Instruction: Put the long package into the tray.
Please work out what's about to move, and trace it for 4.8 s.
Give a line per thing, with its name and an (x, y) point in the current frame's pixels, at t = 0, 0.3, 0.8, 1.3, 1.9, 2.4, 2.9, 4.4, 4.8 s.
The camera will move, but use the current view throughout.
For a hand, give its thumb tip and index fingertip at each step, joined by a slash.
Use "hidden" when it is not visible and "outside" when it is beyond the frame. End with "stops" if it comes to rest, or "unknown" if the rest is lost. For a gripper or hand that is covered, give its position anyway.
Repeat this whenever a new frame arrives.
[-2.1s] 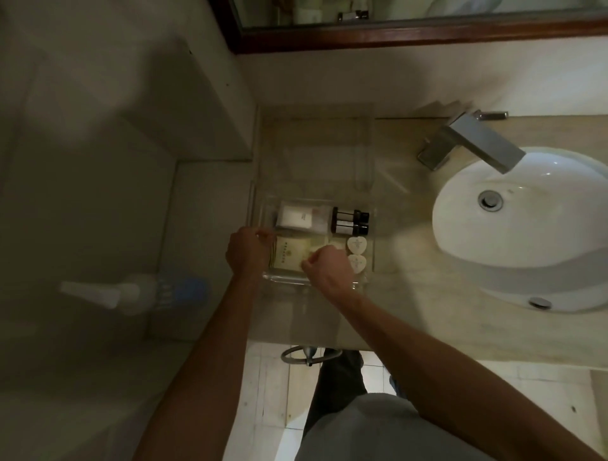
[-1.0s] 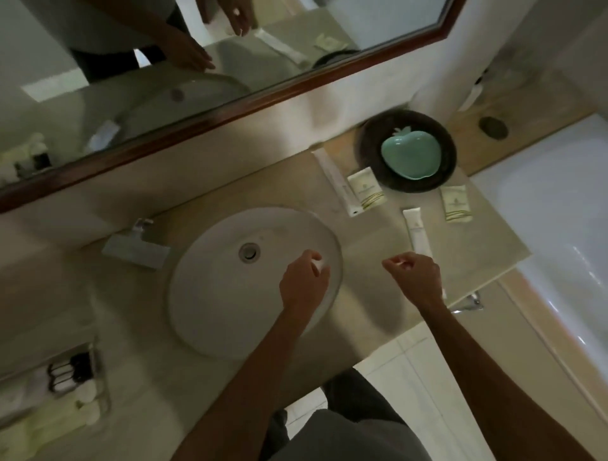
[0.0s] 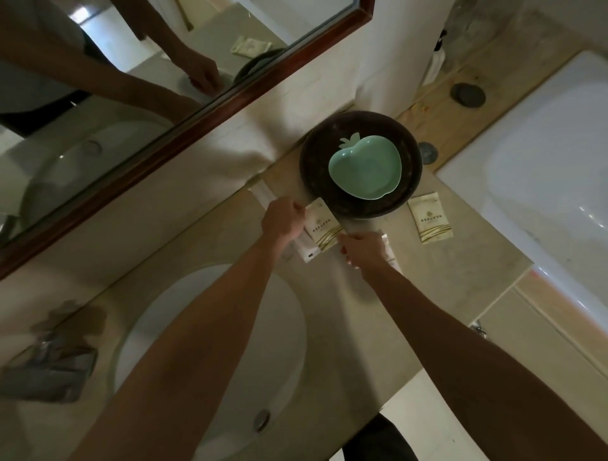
cream striped sachet: (322, 224) (333, 285) (345, 308) (345, 308) (345, 308) hidden hidden (341, 331) outside
cream striped sachet: (430, 217) (430, 217) (430, 217) (435, 216) (422, 241) (336, 302) (336, 301) (340, 329) outside
left hand: (303, 208)/(303, 213) (316, 264)/(311, 267) (339, 263)/(329, 253) (418, 201)/(418, 188) (409, 212)/(403, 215) (324, 278)/(320, 282) (314, 277)/(303, 282) (317, 330)/(313, 331) outside
right hand: (340, 234)/(340, 245) (351, 298)/(354, 313) (391, 285)/(395, 291) (434, 229)/(455, 231) (441, 243)/(441, 248) (355, 303)/(358, 312) (358, 301)/(369, 295) (345, 321)/(349, 313) outside

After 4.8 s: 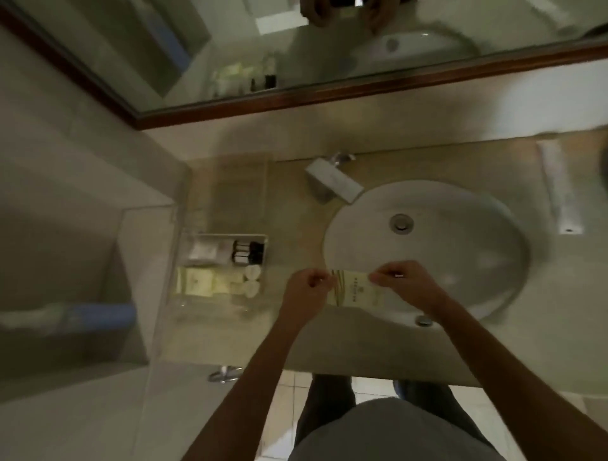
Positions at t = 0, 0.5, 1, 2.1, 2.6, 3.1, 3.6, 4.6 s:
long white package: hidden hidden hidden outside outside (365, 262) (215, 274) (215, 272)
cream striped sachet: (353, 291) (227, 285) stops
cream striped sachet: (353, 288) (226, 283) stops
left hand: (334, 280)/(332, 283) (212, 277)/(212, 279) (255, 263)/(250, 261) outside (601, 347)/(580, 359) (316, 260)/(314, 265) (183, 263)/(179, 265) (314, 240)/(306, 223)
right hand: (372, 280)/(373, 285) (236, 270)/(241, 270) (284, 261)/(290, 263) outside outside (420, 255)/(418, 260) (250, 276)/(255, 281) (422, 242)/(428, 243)

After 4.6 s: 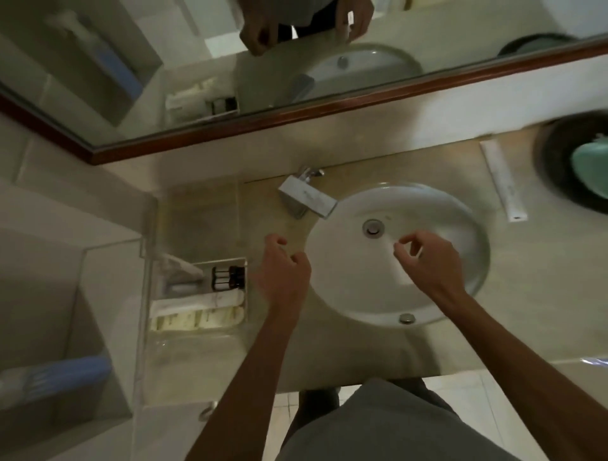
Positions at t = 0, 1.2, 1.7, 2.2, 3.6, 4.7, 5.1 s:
long white package: (503, 180) hidden hidden hidden (531, 171) (580, 227) (588, 236)
small white box: (181, 267) (177, 261) (172, 280) (176, 282) hidden hidden hidden
left hand: (296, 257)/(286, 242) (174, 268)/(161, 256) (154, 285)/(162, 275) (162, 288)/(159, 283) (529, 216)/(501, 215) (497, 239)/(490, 241) (497, 235)/(484, 240)
right hand: (396, 245)/(402, 246) (198, 255)/(212, 257) (189, 282)/(189, 281) (194, 289)/(197, 285) (531, 156)/(536, 158) (588, 250)/(588, 260) (602, 253)/(606, 273)

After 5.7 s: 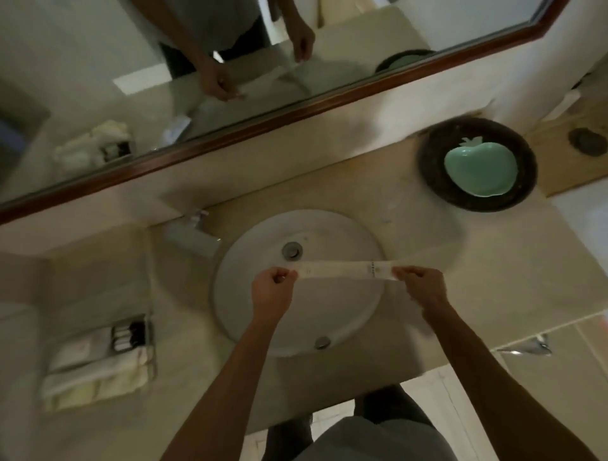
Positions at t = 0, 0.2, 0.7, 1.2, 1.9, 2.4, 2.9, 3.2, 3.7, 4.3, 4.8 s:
long white package: (344, 270) (213, 341) outside outside outside outside outside outside outside outside outside
clear plastic tray: (98, 366) (98, 366) (98, 366) (98, 366) (103, 368) (111, 365) (106, 353) (111, 345) (108, 344) (104, 315) (103, 309)
left hand: (294, 273)/(292, 279) (200, 329)/(199, 334) (43, 406)/(47, 405) (41, 407)/(49, 407) (17, 419)/(17, 420) (39, 417)/(46, 422) (39, 409)/(47, 415) (42, 398)/(53, 402) (40, 393)/(49, 397) (37, 365)/(48, 369) (42, 356)/(50, 360)
right hand: (393, 271)/(395, 272) (303, 308)/(303, 310) (140, 372)/(145, 374) (134, 377)/(146, 383) (129, 380)/(148, 383) (144, 371)/(146, 384) (138, 355)/(140, 367) (141, 348)/(145, 359) (137, 346)/(141, 360) (133, 314)/(136, 322) (112, 312)/(128, 314)

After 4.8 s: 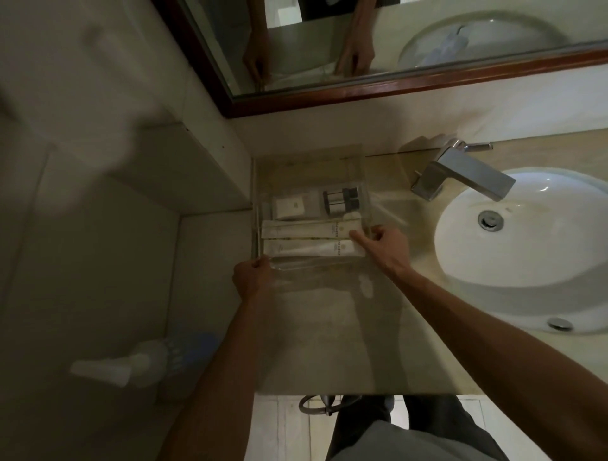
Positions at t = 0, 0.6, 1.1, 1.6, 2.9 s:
long white package: (313, 248) (312, 247) (310, 236) (311, 233) (310, 208)
clear plastic tray: (312, 228) (313, 228) (311, 219) (311, 216) (310, 191)
left hand: (266, 257)/(265, 263) (276, 250)/(272, 274) (279, 231)/(272, 256) (271, 226)/(264, 251) (284, 228)/(279, 227)
right hand: (354, 231)/(359, 238) (346, 247)/(359, 239) (356, 226)/(359, 228) (351, 235)/(357, 243) (346, 222)/(346, 223)

